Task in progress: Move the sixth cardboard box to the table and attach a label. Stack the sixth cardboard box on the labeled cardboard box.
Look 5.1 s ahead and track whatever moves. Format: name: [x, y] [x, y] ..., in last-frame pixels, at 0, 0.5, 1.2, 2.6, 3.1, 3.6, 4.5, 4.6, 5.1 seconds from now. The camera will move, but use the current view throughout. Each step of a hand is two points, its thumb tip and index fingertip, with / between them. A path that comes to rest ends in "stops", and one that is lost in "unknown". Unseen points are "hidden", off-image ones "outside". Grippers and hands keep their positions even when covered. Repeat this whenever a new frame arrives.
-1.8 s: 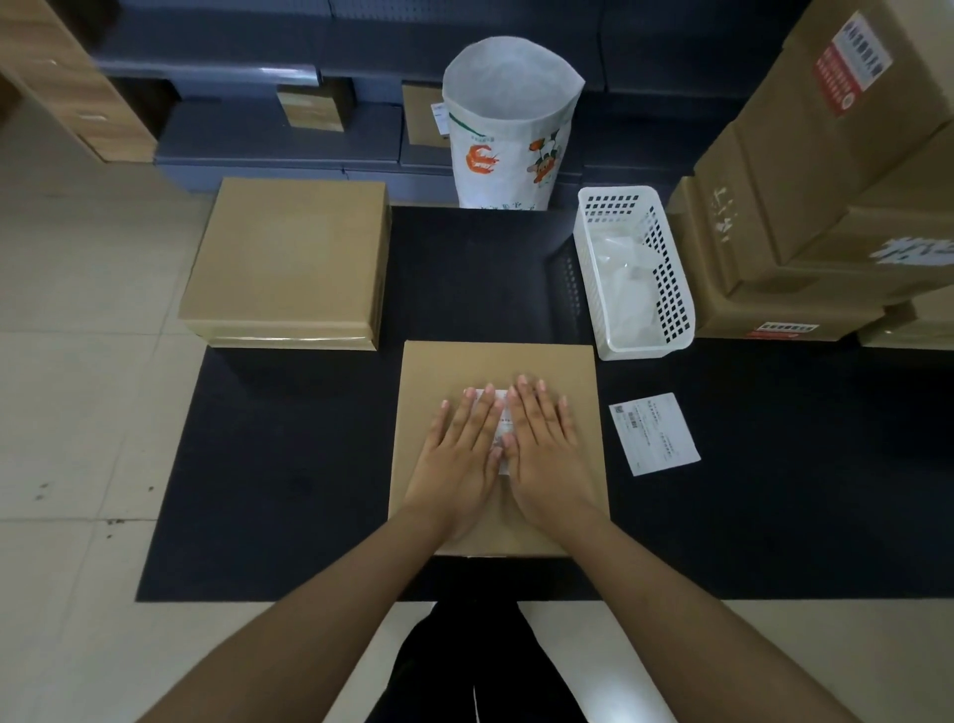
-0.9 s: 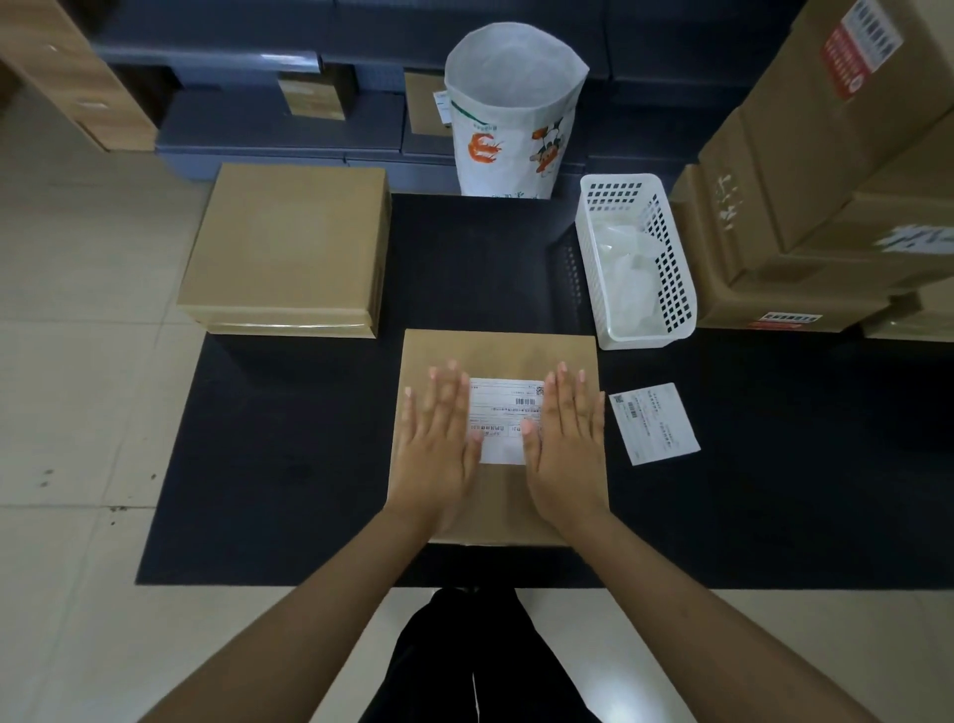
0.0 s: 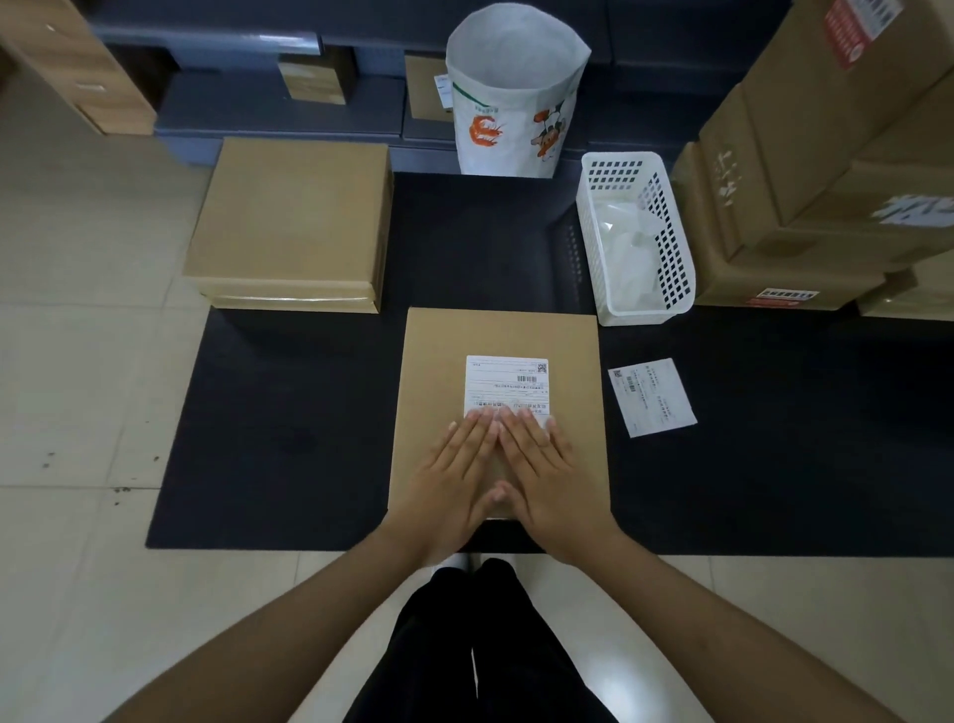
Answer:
square cardboard box with shipping label: [501, 410] [501, 410] [499, 408] outside outside outside outside outside outside
left hand: [504, 477]/[491, 420] [455, 453]/[415, 414] [425, 433]/[407, 425] outside outside outside outside outside outside
right hand: [497, 472]/[503, 423] [529, 452]/[574, 410] [579, 431]/[599, 436] outside outside outside outside outside outside

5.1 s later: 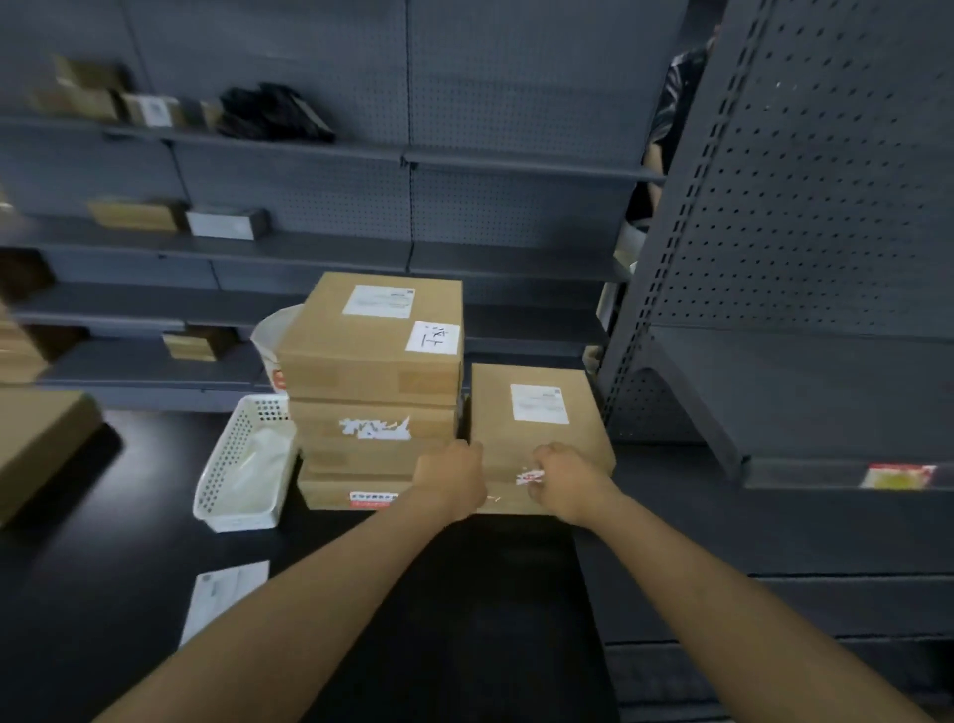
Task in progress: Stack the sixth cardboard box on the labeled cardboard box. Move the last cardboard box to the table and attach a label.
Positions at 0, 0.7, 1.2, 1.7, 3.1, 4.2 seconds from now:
square cardboard box with shipping label: [537, 425] hidden hidden hidden hidden [475, 459]
square brown cardboard box: [33, 440] [33, 440] [33, 440] [33, 440] outside [23, 640]
left hand: [481, 476]/[480, 461] outside outside outside outside outside
right hand: [528, 480]/[531, 463] outside outside outside outside/[18, 478] [12, 679]/[91, 673]

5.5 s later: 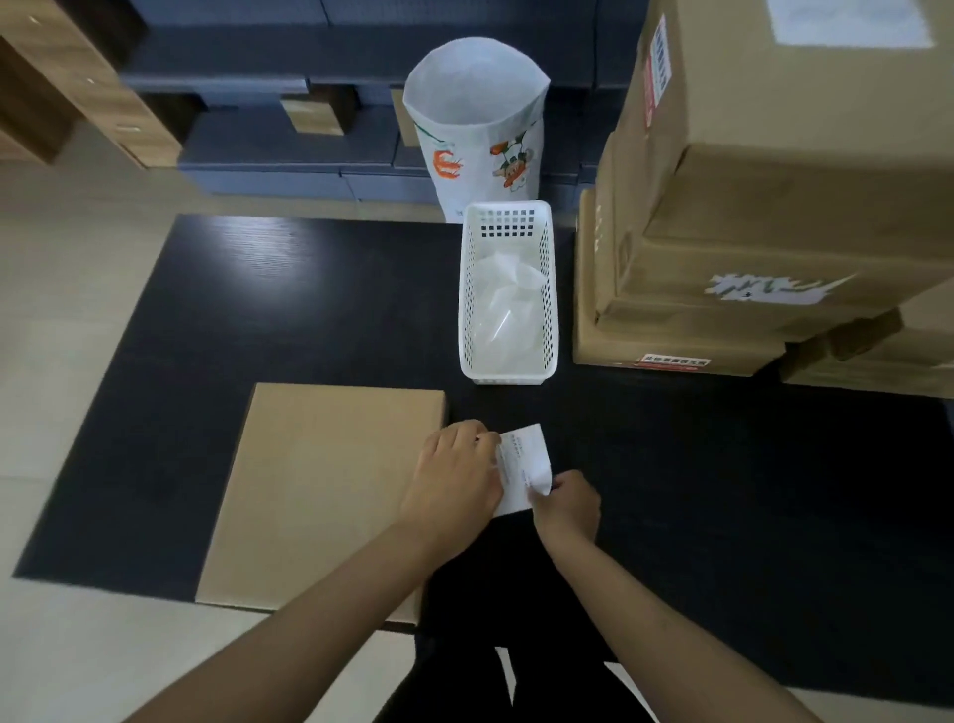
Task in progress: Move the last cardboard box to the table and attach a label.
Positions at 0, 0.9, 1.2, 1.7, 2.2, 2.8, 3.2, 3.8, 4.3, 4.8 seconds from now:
white shipping label: [514, 470] [337, 443] [262, 452] [211, 427] [197, 470] [245, 470] [255, 473] [235, 458] [218, 446] [212, 451]
left hand: [490, 472]/[494, 448] [310, 469]/[327, 426] [201, 475]/[239, 439] [159, 484]/[204, 431] [138, 480]/[146, 450] [160, 493]/[171, 459] [175, 502]/[182, 468] [167, 498]/[159, 481] [156, 503]/[154, 478] [142, 508]/[142, 485]
right hand: [536, 485]/[553, 480] [304, 448]/[305, 451] [219, 459]/[215, 460] [186, 467]/[160, 470] [175, 467]/[148, 464] [212, 480]/[194, 478] [214, 482]/[199, 489] [192, 488]/[172, 491] stops

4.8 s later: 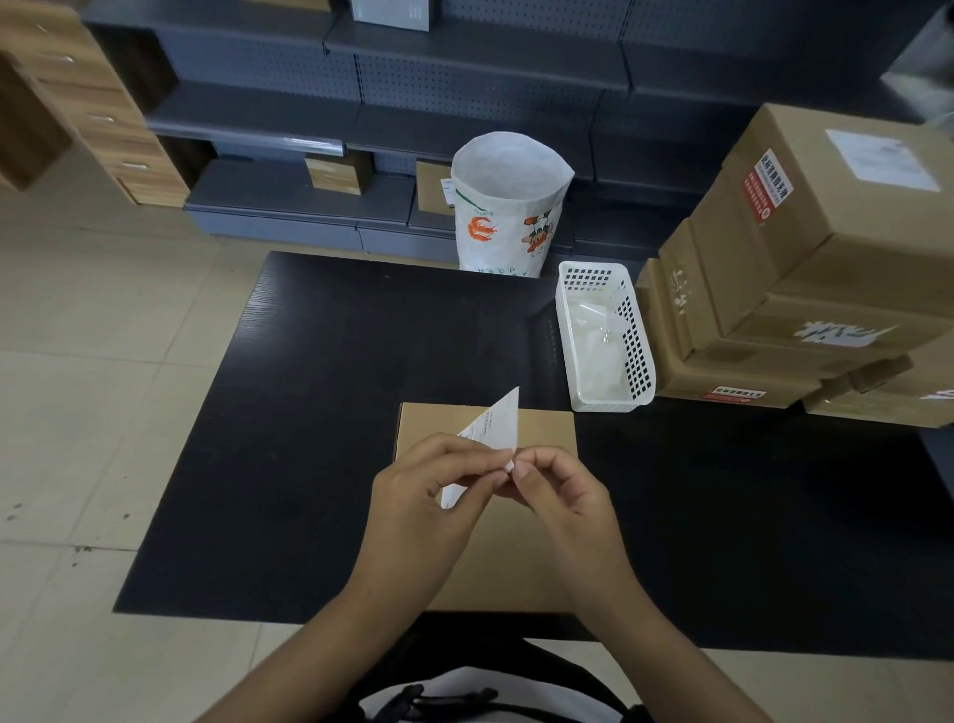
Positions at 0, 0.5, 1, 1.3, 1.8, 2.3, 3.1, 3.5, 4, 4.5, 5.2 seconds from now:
white shipping label: [483, 441] [474, 447] [479, 454] [487, 478] [507, 454] [485, 456] [493, 415] [517, 427] [509, 431] [468, 430] [536, 350]
translucent label backing paper: hidden hidden hidden hidden hidden hidden hidden hidden hidden [495, 451] [597, 386]
left hand: [503, 472]/[513, 450] [492, 479]/[505, 453] [491, 490]/[505, 463] [496, 493]/[505, 469] [481, 504]/[494, 499] [461, 513]/[481, 509] [503, 458]/[504, 437] [497, 457]/[506, 427] [487, 454]/[499, 439] [415, 418]/[429, 414] [496, 334]/[511, 333]
right hand: [514, 466]/[499, 467] [507, 470]/[495, 474] [506, 486]/[498, 483] [505, 481]/[490, 487] [577, 431]/[557, 437] [559, 435]/[536, 442] [512, 443]/[489, 459] [510, 440]/[490, 446] [495, 447]/[482, 452] [538, 455]/[515, 449] [637, 381]/[631, 369]

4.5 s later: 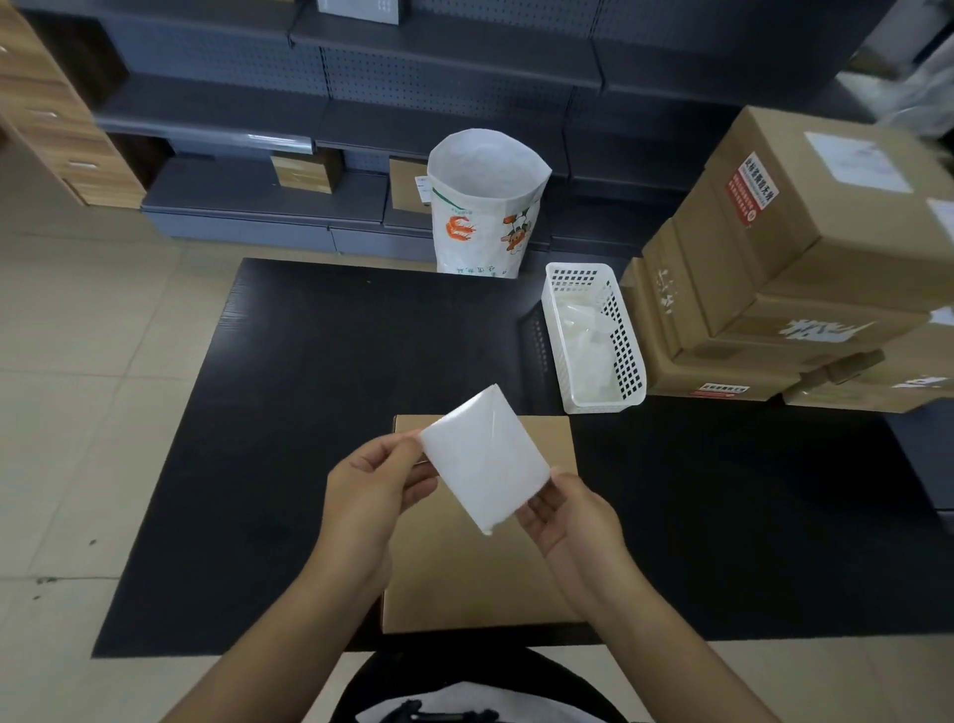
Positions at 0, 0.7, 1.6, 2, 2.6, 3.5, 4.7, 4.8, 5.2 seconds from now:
white shipping label: [474, 447] [541, 360] [579, 340] [524, 347] [491, 472] [496, 497] stops
translucent label backing paper: [495, 462] [588, 388] [593, 324] [590, 345] stops
left hand: [421, 439]/[435, 434] [498, 347]/[514, 345] [552, 348]/[560, 347] [554, 390]/[568, 369] [457, 463]/[450, 476] [471, 497]/[462, 461] [447, 520]/[420, 474] [462, 536]/[446, 483] [429, 529]/[378, 485]
right hand: [545, 469]/[522, 463] [631, 384]/[624, 371] [625, 317]/[640, 337] [541, 344]/[548, 358] [528, 467]/[520, 477] [526, 495]/[528, 485] [519, 519]/[547, 476] [508, 536]/[524, 486] [531, 542]/[555, 490]

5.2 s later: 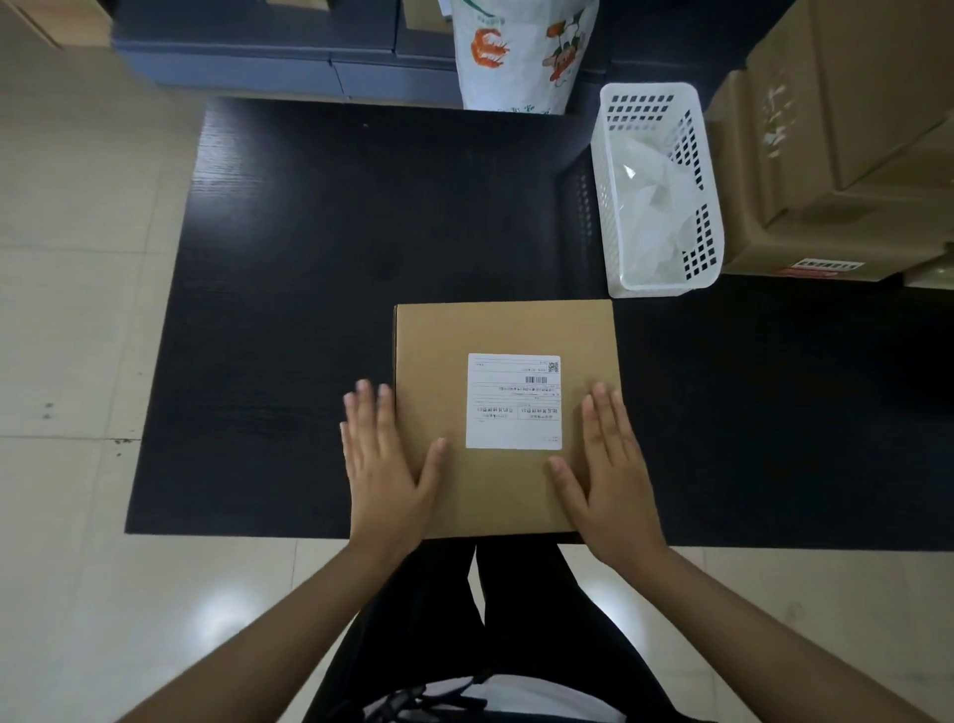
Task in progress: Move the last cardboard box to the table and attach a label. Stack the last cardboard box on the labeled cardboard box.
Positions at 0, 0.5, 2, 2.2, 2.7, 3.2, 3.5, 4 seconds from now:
square brown cardboard box: [510, 414] [506, 407] outside outside outside outside outside outside
white shipping label: [514, 401] [512, 392] outside outside outside outside outside outside
left hand: [438, 435]/[379, 385] [422, 444]/[386, 406] outside outside outside outside outside outside
right hand: [556, 453]/[590, 394] [597, 439]/[608, 429] outside outside outside outside outside outside

